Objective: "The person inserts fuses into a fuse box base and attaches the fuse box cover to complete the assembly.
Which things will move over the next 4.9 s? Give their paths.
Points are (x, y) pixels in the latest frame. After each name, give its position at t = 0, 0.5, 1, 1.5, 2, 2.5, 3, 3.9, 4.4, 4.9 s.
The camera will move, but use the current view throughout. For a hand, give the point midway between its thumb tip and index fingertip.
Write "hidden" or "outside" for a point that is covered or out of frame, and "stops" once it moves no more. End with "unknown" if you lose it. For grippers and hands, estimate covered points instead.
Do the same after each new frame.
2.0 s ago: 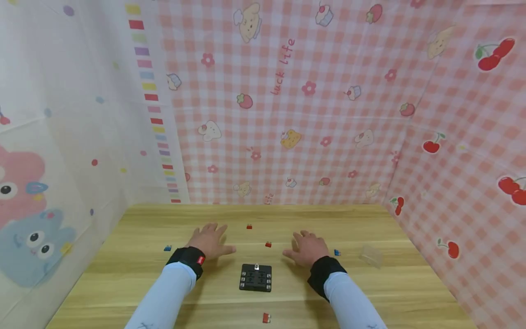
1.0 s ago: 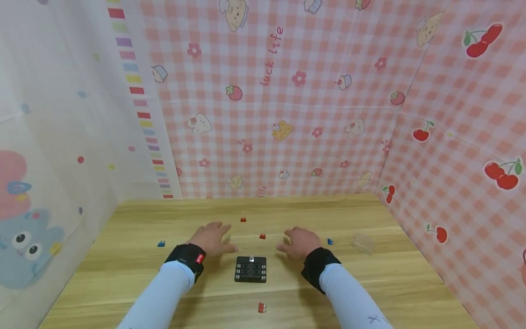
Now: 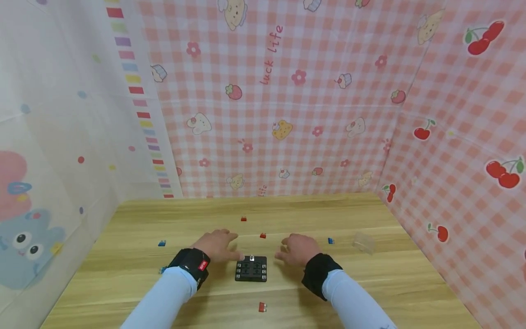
left hand: (240, 243) (241, 249) (243, 254) (242, 260) stops
right hand: (278, 246) (276, 252) (274, 256) (269, 262) (262, 272) (255, 284) (255, 298) (257, 294) stops

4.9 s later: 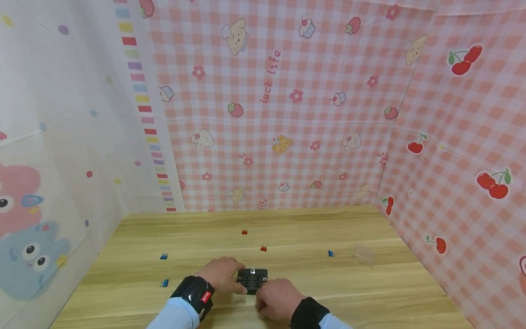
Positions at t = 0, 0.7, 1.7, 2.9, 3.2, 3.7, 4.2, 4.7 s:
right hand: (258, 306) (258, 304) (258, 286) (257, 270) stops

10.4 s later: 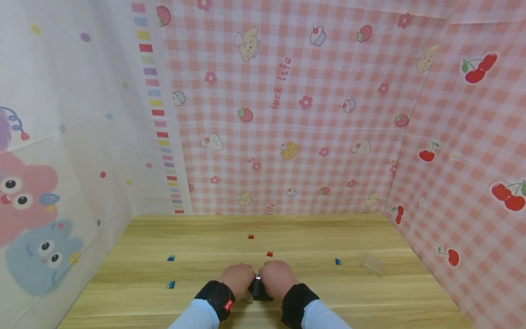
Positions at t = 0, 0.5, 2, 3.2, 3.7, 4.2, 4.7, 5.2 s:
right hand: (265, 277) (265, 276) (262, 275) (278, 267) (293, 264) (307, 259) (319, 256) (328, 256)

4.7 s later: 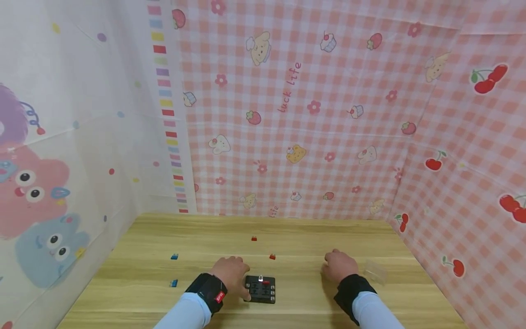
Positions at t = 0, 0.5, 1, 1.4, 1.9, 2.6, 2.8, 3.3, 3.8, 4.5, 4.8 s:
right hand: (322, 260) (332, 261) (332, 261) stops

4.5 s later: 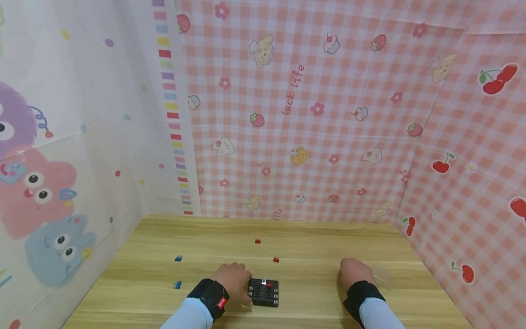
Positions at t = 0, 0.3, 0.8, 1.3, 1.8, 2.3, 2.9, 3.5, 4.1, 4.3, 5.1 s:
right hand: (341, 266) (340, 266) (341, 267) (339, 269) (339, 269) (335, 269) (323, 267) (314, 271) (305, 271) (303, 272) (293, 275)

